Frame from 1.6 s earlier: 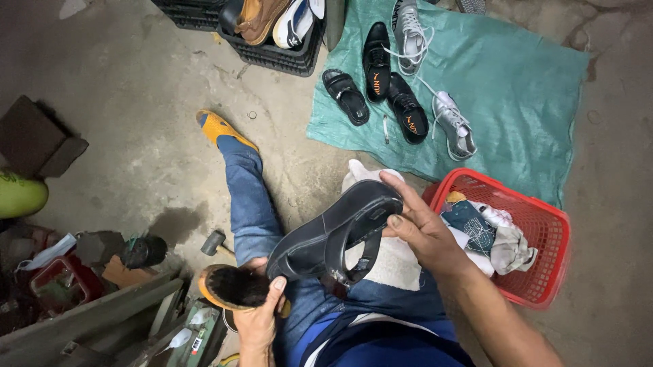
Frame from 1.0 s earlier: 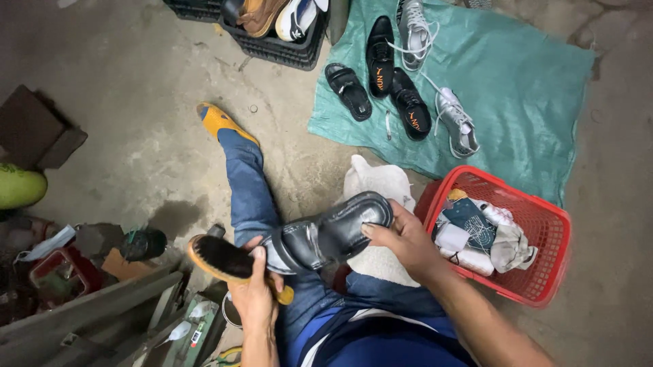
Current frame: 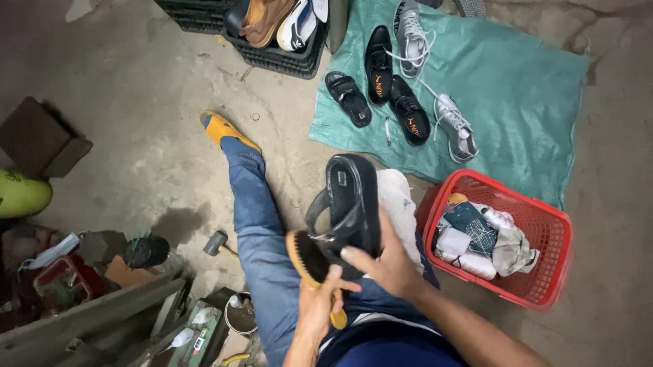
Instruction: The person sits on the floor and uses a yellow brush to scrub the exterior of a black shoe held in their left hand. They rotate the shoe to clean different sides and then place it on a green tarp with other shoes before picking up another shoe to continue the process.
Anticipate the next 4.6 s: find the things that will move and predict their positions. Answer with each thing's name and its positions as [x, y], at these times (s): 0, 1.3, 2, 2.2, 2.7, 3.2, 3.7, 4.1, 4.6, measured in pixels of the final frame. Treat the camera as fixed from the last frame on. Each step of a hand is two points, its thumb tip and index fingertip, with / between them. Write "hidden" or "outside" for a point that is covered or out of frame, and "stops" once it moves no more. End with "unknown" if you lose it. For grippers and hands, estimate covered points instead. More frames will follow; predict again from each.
yellow shoe brush: [311, 267] [333, 197] [353, 215] [332, 193] [354, 190] [357, 180] [356, 197] [350, 203] [349, 204]
black wedge sandal: [347, 214] [376, 211] [378, 211] [384, 215] [397, 215] [402, 217] [381, 182] [374, 195] [392, 231]
left hand: [338, 267]/[340, 294] [336, 214]/[322, 193] [351, 234]/[341, 216] [333, 212]/[322, 200] [350, 212]/[345, 194] [350, 200]/[347, 176] [354, 217]/[345, 200] [354, 224]/[338, 199] [349, 221]/[339, 196]
right hand: [346, 249]/[356, 202] [387, 227]/[379, 189] [389, 230]/[382, 193] [388, 225]/[382, 188] [397, 204]/[401, 183] [397, 208]/[403, 185] [385, 172]/[383, 165] [373, 185]/[366, 184] [390, 219]/[386, 188]

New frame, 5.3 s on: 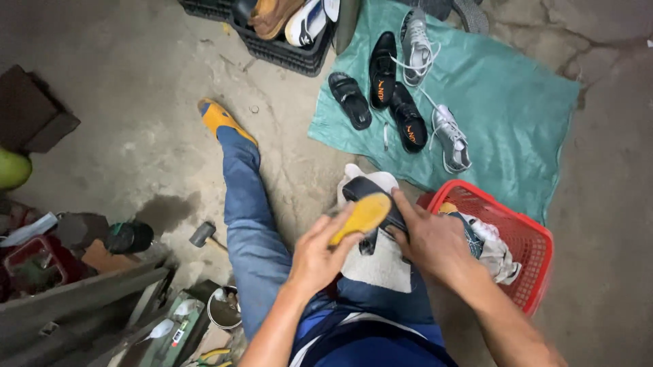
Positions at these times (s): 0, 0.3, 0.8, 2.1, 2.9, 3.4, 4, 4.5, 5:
yellow shoe brush: [363, 217] [367, 219] [323, 204] [323, 235] [375, 240] [324, 188] [323, 178] [338, 200] [344, 228]
black wedge sandal: [388, 211] [385, 217] [381, 217] [348, 222] [362, 206] [386, 217] [395, 204] [396, 206] [391, 208]
left hand: [365, 235]/[355, 205] [364, 241]/[357, 209] [326, 216]/[316, 192] [316, 252]/[315, 228] [373, 264]/[372, 238] [323, 207]/[318, 180] [326, 192]/[318, 171] [341, 214]/[338, 196] [346, 248]/[339, 218]
right hand: [395, 235]/[395, 193] [392, 235]/[390, 193] [404, 240]/[392, 196] [372, 254]/[366, 240] [389, 247]/[394, 217] [402, 246]/[413, 216] [424, 220]/[431, 194] [424, 218]/[428, 192] [419, 222]/[417, 200]

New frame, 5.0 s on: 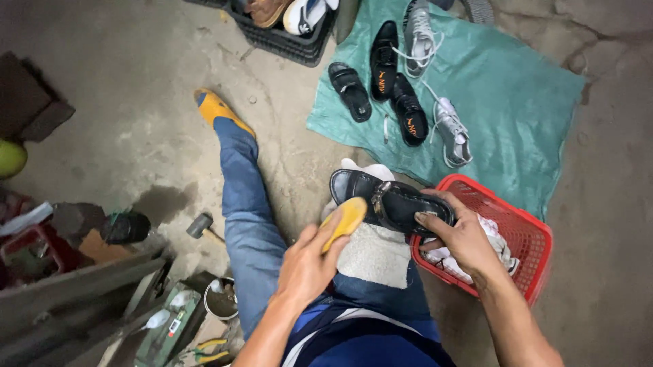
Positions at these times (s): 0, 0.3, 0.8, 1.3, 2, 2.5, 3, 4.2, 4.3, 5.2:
yellow shoe brush: [344, 222] [360, 193] [356, 207] [353, 223] [356, 205] [340, 203] [340, 198] [340, 200] [339, 178] [335, 188]
black wedge sandal: [392, 203] [395, 203] [391, 202] [386, 207] [349, 182] [342, 178] [343, 178] [373, 181] stops
left hand: [345, 243]/[339, 212] [366, 210]/[361, 182] [354, 224]/[353, 198] [357, 235]/[360, 215] [360, 223]/[355, 194] [342, 220]/[336, 191] [342, 215]/[338, 186] [341, 217]/[335, 188] [341, 197]/[333, 168] [338, 200]/[330, 183]
right hand: [420, 217]/[420, 194] [419, 216]/[423, 189] [417, 215]/[422, 194] [402, 245]/[421, 190] [356, 231]/[374, 194] [348, 222]/[364, 183] [352, 224]/[366, 183] [381, 223]/[407, 182] [386, 214]/[408, 183] [378, 213]/[402, 187]

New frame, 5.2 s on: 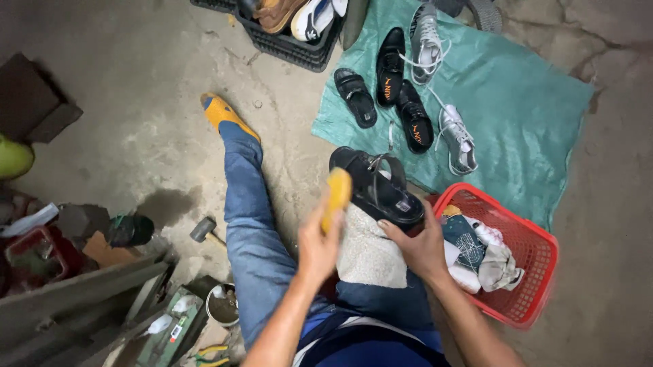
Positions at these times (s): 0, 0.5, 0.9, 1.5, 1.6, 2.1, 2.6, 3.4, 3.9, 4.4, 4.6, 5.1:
yellow shoe brush: [336, 198] [374, 223] [341, 225] [325, 223] [318, 242] [409, 260] [472, 240] [314, 203] [344, 217] [335, 213] [304, 231] [332, 246]
black wedge sandal: [377, 188] [372, 190] [352, 186] [331, 186] [366, 171] [455, 172] [542, 165] [379, 209] [399, 200] [392, 191] [395, 204] [401, 211]
left hand: [339, 210]/[331, 193] [370, 246]/[365, 211] [341, 249]/[328, 215] [327, 254]/[316, 218] [322, 264]/[311, 232] [407, 279]/[403, 234] [483, 283]/[461, 214] [316, 220]/[301, 197] [345, 238]/[335, 207] [336, 227]/[327, 202] [304, 238]/[298, 222] [332, 263]/[324, 231]
right hand: [379, 224]/[404, 197] [378, 229]/[401, 193] [360, 219]/[372, 173] [334, 224]/[351, 180] [364, 194]/[396, 157] [518, 190]/[493, 181] outside/[594, 170] [400, 237]/[416, 216] [444, 205]/[451, 187] [430, 181]/[438, 177] [437, 194]/[441, 183] [436, 198]/[439, 181]

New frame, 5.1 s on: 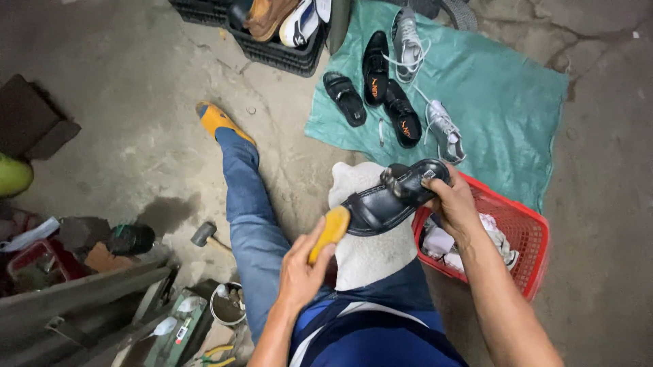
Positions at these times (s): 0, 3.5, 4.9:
black wedge sandal: [394, 198] [406, 136] [406, 136]
black dress shoe with orange logo: [402, 113] [420, 108] [408, 103]
right hand: [425, 182]/[427, 166] [439, 127]/[437, 121] [354, 103]/[356, 108]

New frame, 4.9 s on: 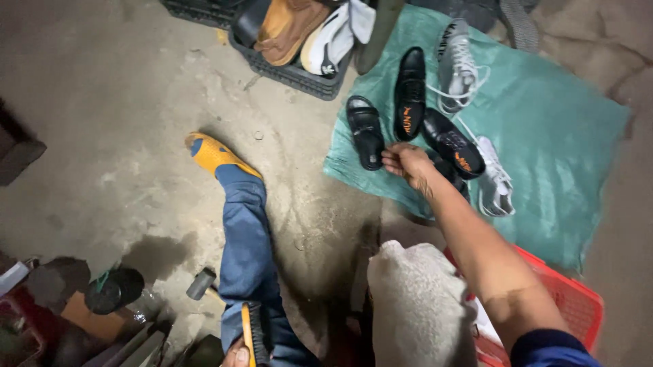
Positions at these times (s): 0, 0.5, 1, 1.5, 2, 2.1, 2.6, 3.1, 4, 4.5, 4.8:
yellow shoe brush: hidden hidden [268, 320] [257, 339] outside [414, 339] [416, 344] [414, 364] outside outside [384, 356]
black wedge sandal: [365, 131] [370, 129] [399, 147] [430, 325] [434, 324] [436, 325] [432, 320] [432, 326] [441, 306] [441, 316] [437, 308]
right hand: [388, 145]/[388, 146] [367, 121]/[371, 124] [431, 142]/[428, 140] [470, 365]/[451, 323] [455, 305]/[441, 313] [467, 300]/[429, 306] [487, 363]/[447, 327] outside/[476, 328] [475, 343]/[483, 310] [474, 356]/[487, 314] [468, 350]/[479, 315]

